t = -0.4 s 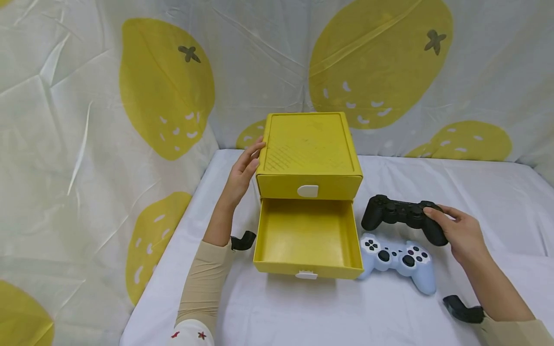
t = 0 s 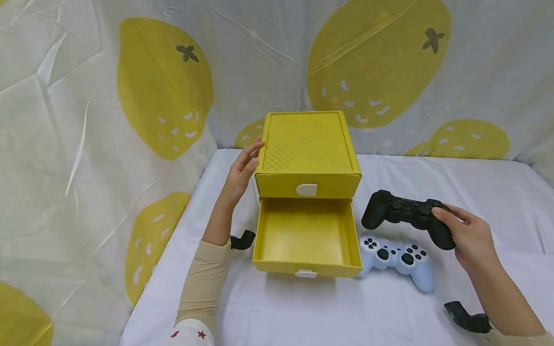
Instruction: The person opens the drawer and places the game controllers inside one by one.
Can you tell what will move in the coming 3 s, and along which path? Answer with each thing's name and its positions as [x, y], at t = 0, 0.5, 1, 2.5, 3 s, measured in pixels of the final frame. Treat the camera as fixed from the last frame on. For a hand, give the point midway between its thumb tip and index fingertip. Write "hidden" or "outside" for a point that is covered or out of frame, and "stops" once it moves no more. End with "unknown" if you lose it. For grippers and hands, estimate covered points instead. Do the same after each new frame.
black game controller: [409, 213] [409, 215] [409, 217] [356, 225] [343, 224]

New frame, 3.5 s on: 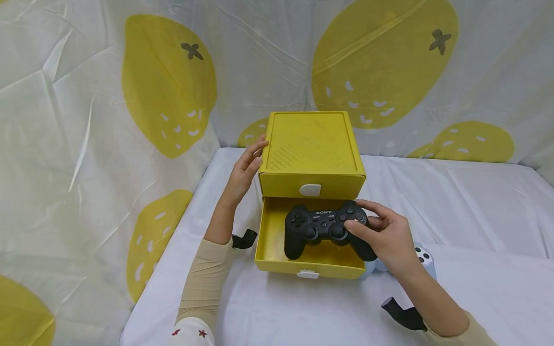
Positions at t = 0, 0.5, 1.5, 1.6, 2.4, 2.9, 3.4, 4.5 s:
black game controller: hidden [315, 228] [303, 233] stops

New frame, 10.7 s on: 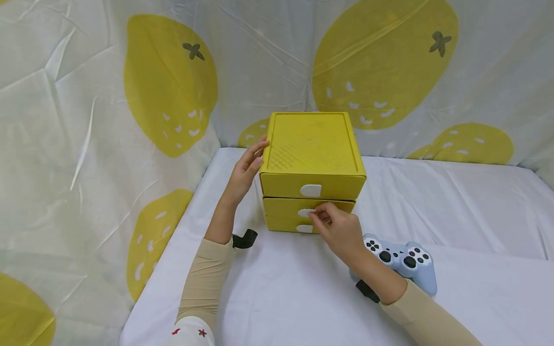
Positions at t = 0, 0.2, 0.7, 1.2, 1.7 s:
right hand: [319, 216] [319, 215] [320, 219] [318, 231] [315, 232]

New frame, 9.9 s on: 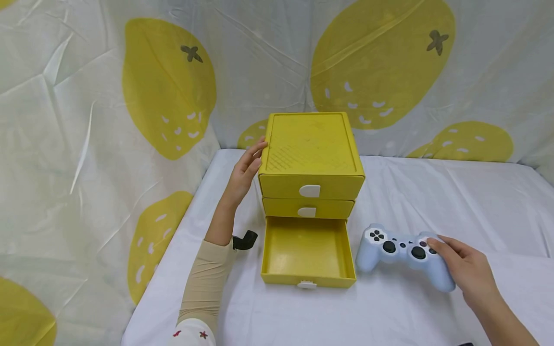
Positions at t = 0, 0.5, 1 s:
light blue game controller: [404, 249] [407, 244] [391, 243]
right hand: [437, 238] [441, 234] [426, 231]

